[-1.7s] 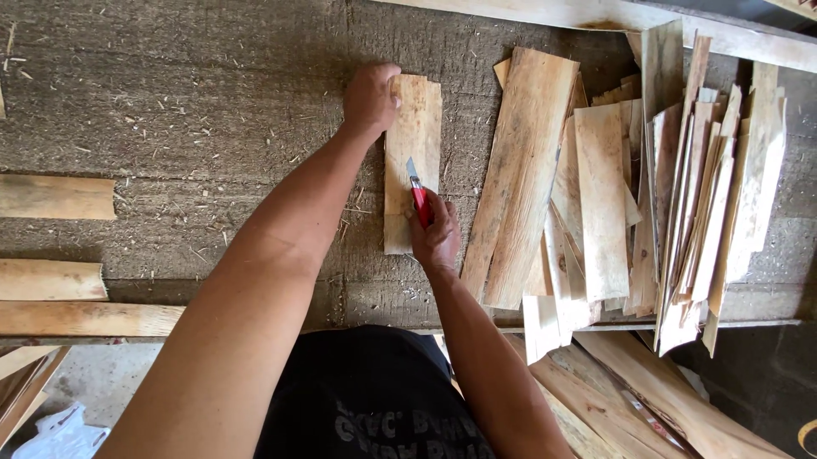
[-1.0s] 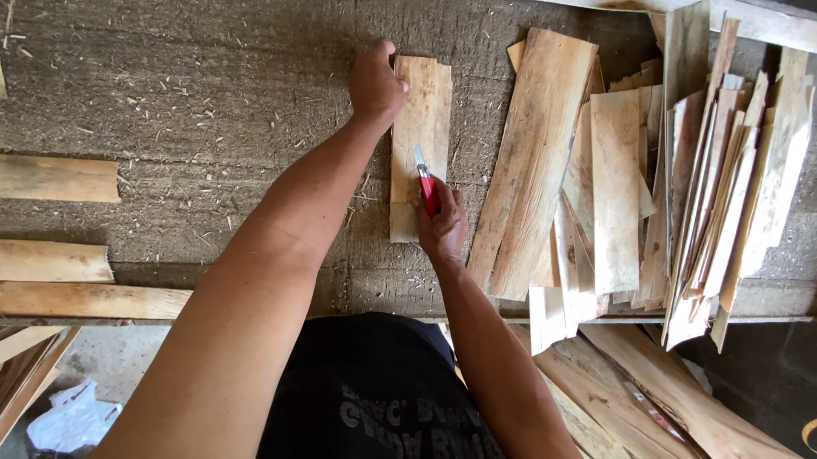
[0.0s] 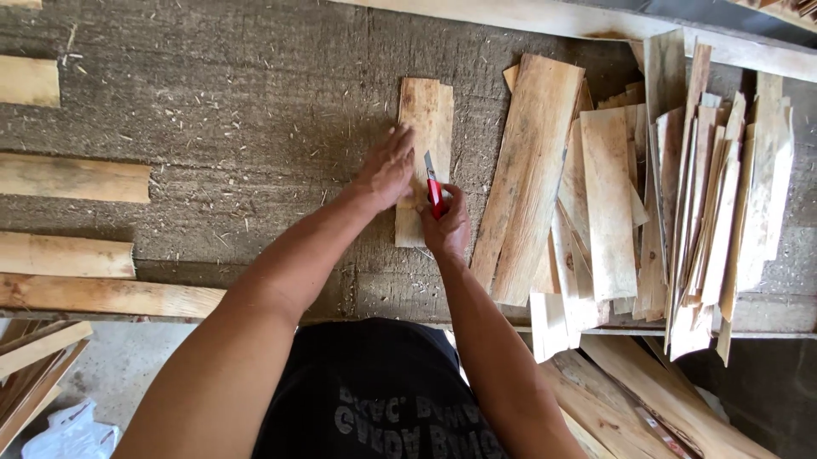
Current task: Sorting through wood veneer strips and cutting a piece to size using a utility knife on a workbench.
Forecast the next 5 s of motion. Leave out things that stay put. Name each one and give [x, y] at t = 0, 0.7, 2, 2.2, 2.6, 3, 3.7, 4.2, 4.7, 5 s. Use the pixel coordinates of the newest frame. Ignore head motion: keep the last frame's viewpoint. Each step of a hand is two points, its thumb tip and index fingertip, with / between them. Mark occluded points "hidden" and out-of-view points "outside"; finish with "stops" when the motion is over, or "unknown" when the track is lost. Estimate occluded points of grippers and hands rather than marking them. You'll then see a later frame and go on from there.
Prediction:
red utility knife: [434, 191] [477, 158] [439, 116] [441, 116] [442, 122] [441, 131] [441, 147] [442, 162] [440, 180] [440, 190]
left hand: [406, 151]/[407, 129] [421, 162]/[414, 134] [407, 188]/[423, 140] [407, 185]/[423, 141] [405, 187]/[425, 140] [404, 185]/[425, 141] [399, 185]/[427, 141] [413, 205]/[430, 138] [407, 198]/[431, 140] [423, 168]/[430, 138]
right hand: [419, 207]/[443, 189] [472, 173]/[475, 157] [435, 145]/[446, 107] [451, 137]/[446, 106] [452, 140]/[446, 116] [452, 144]/[445, 124] [452, 160]/[446, 138] [452, 176]/[446, 156] [450, 197]/[446, 173] [445, 207]/[444, 183]

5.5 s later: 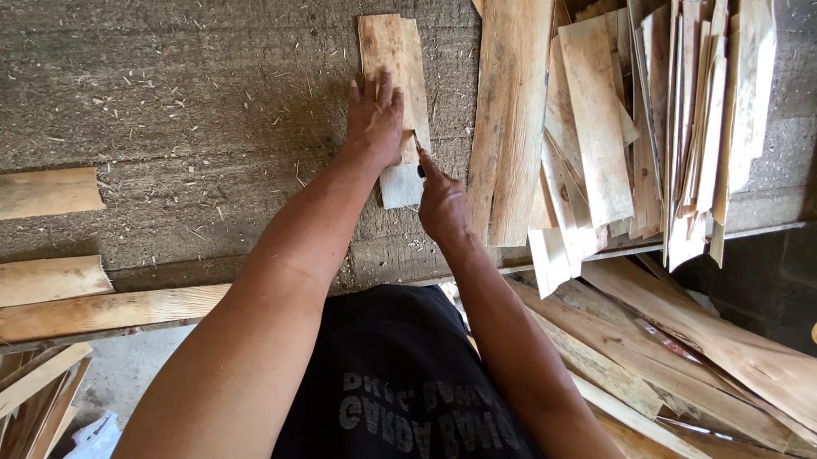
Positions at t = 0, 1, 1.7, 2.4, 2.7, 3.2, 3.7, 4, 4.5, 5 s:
red utility knife: [420, 161] [424, 191] [415, 52] [408, 46] [410, 59] [413, 94] [419, 147] [422, 176] [423, 184] [433, 164]
left hand: [407, 136]/[396, 83] [403, 167]/[396, 82] [389, 159]/[394, 88] [390, 154]/[395, 84] [390, 157]/[395, 85] [391, 163]/[397, 89] [409, 123]/[400, 80] [414, 153]/[397, 88] [405, 170]/[396, 87] [386, 158]/[397, 91]
right hand: [433, 179]/[426, 157] [445, 213]/[429, 179] [425, 71]/[421, 38] [422, 63]/[411, 36] [422, 77]/[411, 52] [426, 114]/[415, 88] [432, 163]/[422, 136] [438, 195]/[429, 166] [444, 212]/[429, 177] [450, 185]/[437, 159]

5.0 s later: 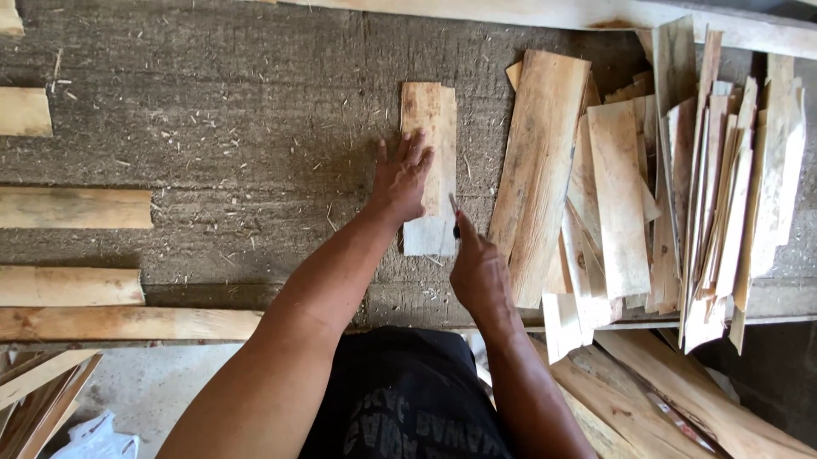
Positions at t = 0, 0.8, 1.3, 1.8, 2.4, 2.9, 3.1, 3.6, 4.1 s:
red utility knife: [456, 221] [443, 114] [440, 174] [444, 247] [477, 211] [466, 164] [462, 166] [464, 188] [450, 206]
short tan veneer piece: [421, 149] [418, 150] [418, 149] [422, 151] [423, 152] [418, 118] [416, 117] [410, 157] [420, 182]
left hand: [410, 206]/[429, 147] [414, 213]/[426, 148] [416, 215]/[428, 148] [421, 219]/[431, 146] [402, 201]/[395, 177] [392, 189]/[387, 162] [396, 191]/[388, 164] [394, 218]/[390, 207] [400, 236]/[395, 225]
right hand: [469, 243]/[460, 217] [449, 134]/[448, 107] [453, 191]/[445, 167] [460, 274]/[450, 241] [433, 250]/[460, 211] [439, 188]/[447, 167] [432, 190]/[439, 171] [446, 215]/[446, 202] [422, 246]/[437, 213]

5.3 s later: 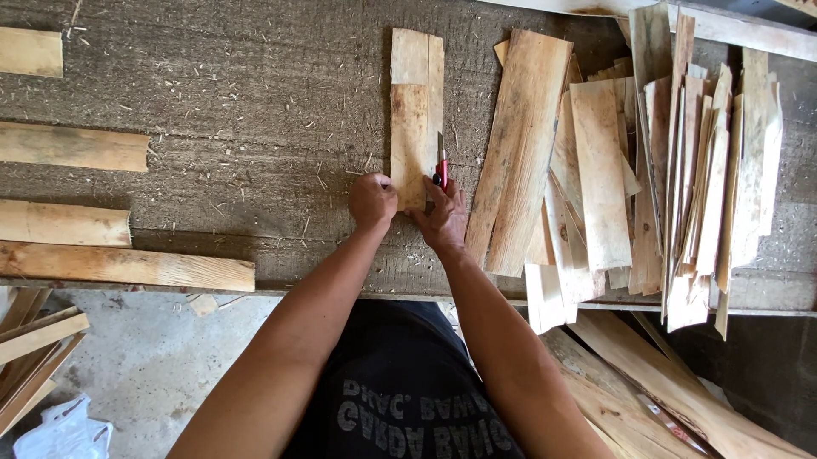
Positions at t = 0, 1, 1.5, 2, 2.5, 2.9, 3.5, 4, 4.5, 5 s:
red utility knife: [442, 170] [445, 171] [445, 171] [447, 170] [441, 164] [433, 161] [432, 167] [434, 179] [431, 196] [431, 212]
left hand: [388, 189]/[388, 183] [389, 183]/[384, 156] [389, 180]/[387, 155] [416, 176]/[417, 146] [395, 174]/[406, 162] [395, 174]/[416, 153] [410, 207]/[422, 154] [411, 205]/[427, 151] [418, 194]/[423, 155] [421, 197]/[422, 155]
right hand: [407, 213]/[428, 176] [407, 212]/[428, 176] [408, 214]/[429, 177] [409, 212]/[431, 177] [440, 194]/[429, 169] [441, 202]/[441, 153] [438, 202]/[438, 160] [444, 212]/[441, 173] [444, 230]/[438, 192] [443, 244]/[436, 203]

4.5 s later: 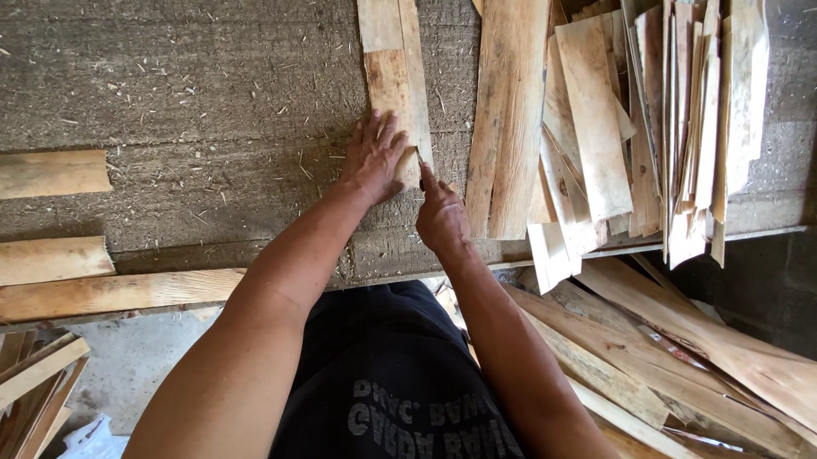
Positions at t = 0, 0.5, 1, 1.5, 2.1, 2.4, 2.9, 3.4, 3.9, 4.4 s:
red utility knife: [421, 172] [424, 189] [430, 209] [419, 120] [416, 129] [420, 143] [423, 182] [441, 203] [465, 118] [457, 126]
longer pale veneer piece: [396, 78] [396, 78] [396, 78] [396, 78] [396, 78] [396, 78] [396, 78] [396, 78] [396, 78] [374, 73]
left hand: [407, 172]/[407, 129] [410, 174]/[405, 129] [404, 189]/[405, 128] [401, 187]/[404, 128] [401, 186]/[404, 128] [401, 185]/[406, 127] [407, 176]/[403, 131] [401, 188]/[403, 129] [364, 159]/[360, 143] [373, 174]/[366, 163]
right hand: [438, 206]/[428, 166] [440, 221]/[427, 179] [449, 229]/[436, 198] [439, 152]/[426, 113] [433, 154]/[422, 122] [435, 166]/[423, 137] [438, 206]/[427, 172] [455, 221]/[439, 190] [459, 161]/[452, 117] [407, 165]/[421, 129]

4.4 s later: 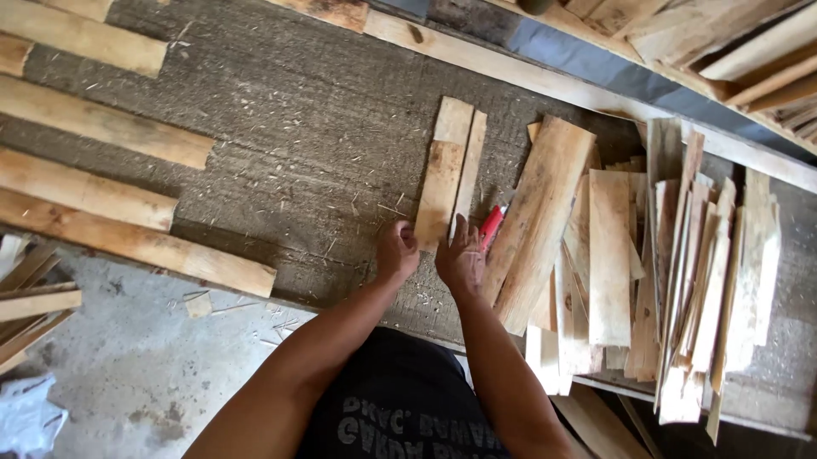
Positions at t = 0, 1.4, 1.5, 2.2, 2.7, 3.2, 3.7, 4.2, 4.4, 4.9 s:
short tan veneer piece: [438, 196] [418, 203] [422, 208] [464, 157] stops
longer pale veneer piece: [446, 158] [404, 194] [405, 195] [378, 196] [298, 212] [134, 192] [42, 134] [20, 115] [19, 109] [36, 47]
left hand: [410, 236]/[408, 226] [437, 237]/[413, 232] [433, 237]/[417, 237] [394, 243]/[398, 236] [373, 249]/[374, 237] [191, 204]/[195, 209] [139, 175]/[142, 177] [116, 155]/[122, 159] [115, 152]/[120, 156] [57, 103]/[44, 87]
right hand: [442, 237]/[463, 213] [443, 246]/[421, 246] [445, 247]/[423, 247] [483, 227]/[512, 212] [391, 258]/[377, 256] [317, 217]/[325, 208] [238, 170]/[242, 175] [226, 158]/[229, 163] [228, 158]/[231, 161] [220, 101]/[222, 106]

